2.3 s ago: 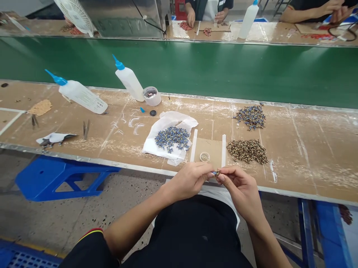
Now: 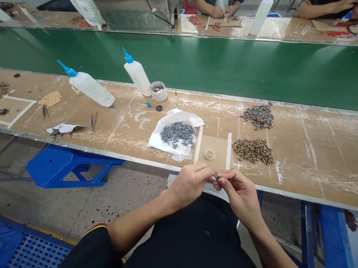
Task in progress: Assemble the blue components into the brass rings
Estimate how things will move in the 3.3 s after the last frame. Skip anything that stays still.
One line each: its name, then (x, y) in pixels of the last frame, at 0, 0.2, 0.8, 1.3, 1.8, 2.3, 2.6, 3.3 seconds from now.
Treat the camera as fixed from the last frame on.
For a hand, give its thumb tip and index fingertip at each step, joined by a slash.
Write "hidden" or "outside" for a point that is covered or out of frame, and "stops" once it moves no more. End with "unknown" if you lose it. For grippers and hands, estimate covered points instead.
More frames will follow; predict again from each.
brass ring with blue insert: (216, 176) (214, 177) (215, 168) (260, 116) hidden hidden hidden hidden
left hand: (211, 175)/(211, 183) (208, 175)/(208, 186) (202, 164)/(204, 166) (188, 145)/(188, 146) (187, 144)/(189, 144) (191, 140)/(192, 142) (190, 143)/(192, 144) (188, 141)/(191, 141)
right hand: (221, 179)/(219, 182) (218, 181)/(219, 187) (223, 170)/(222, 173) (261, 113)/(262, 115) (266, 156)/(263, 154) (245, 163)/(243, 161) (240, 161)/(236, 158) (244, 161)/(240, 159)

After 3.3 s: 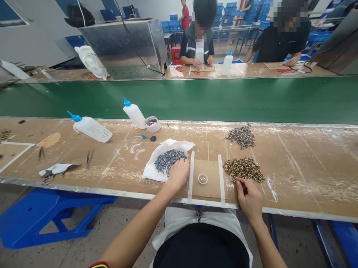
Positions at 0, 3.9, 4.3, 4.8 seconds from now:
small brass ring: hidden (200, 171) (207, 174) (210, 182)
left hand: (184, 167)/(187, 167) (196, 190)/(197, 189) (199, 191)/(200, 193) (201, 191)/(201, 192)
right hand: (239, 183)/(236, 180) (203, 172)/(199, 171) (209, 175)/(207, 177) (213, 181)/(212, 181)

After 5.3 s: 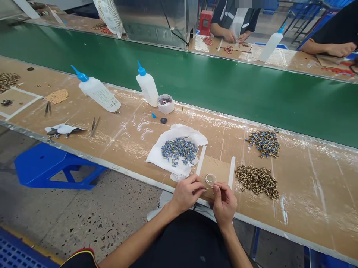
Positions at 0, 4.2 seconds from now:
left hand: (204, 189)/(205, 191) (197, 184)/(194, 183)
right hand: (216, 188)/(213, 186) (270, 199)/(265, 189)

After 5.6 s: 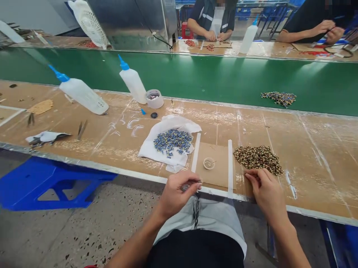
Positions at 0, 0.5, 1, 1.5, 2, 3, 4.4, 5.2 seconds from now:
small blue component: (201, 183) (209, 220) (220, 227) (220, 200) (217, 159) (210, 130) (231, 135) (225, 135)
small brass ring: (245, 173) (233, 208) (229, 222) (226, 197) (222, 156) (216, 129) (240, 132) (250, 163)
left hand: (200, 185)/(201, 184) (207, 225)/(213, 224) (218, 231)/(224, 236) (213, 194)/(218, 204) (207, 154)/(210, 169) (205, 129)/(211, 141) (219, 135)/(219, 153) (230, 171)/(222, 184)
right hand: (248, 174)/(248, 176) (235, 211)/(236, 201) (230, 234)/(229, 231) (230, 202)/(233, 214) (224, 157)/(235, 175) (220, 127)/(215, 130) (245, 134)/(235, 150) (241, 171)/(246, 187)

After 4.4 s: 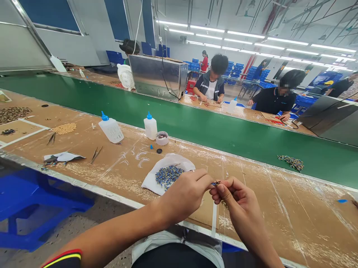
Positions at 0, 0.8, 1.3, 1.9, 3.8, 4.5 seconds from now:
small brass ring: (218, 183) (221, 199) (213, 182) (213, 183) hidden hidden
left hand: (209, 183)/(209, 192) (212, 201)/(209, 209) (208, 182)/(209, 190) (205, 182)/(208, 192) unknown
right hand: (218, 185)/(216, 192) (217, 201)/(220, 211) (216, 184)/(213, 189) (214, 182)/(213, 192) (255, 197)/(252, 201) (254, 194)/(252, 197)

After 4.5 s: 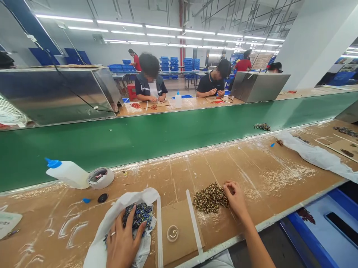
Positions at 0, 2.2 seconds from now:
left hand: (139, 221)/(133, 210) (141, 206)/(140, 194)
right hand: (225, 185)/(225, 188) (220, 160)/(216, 157)

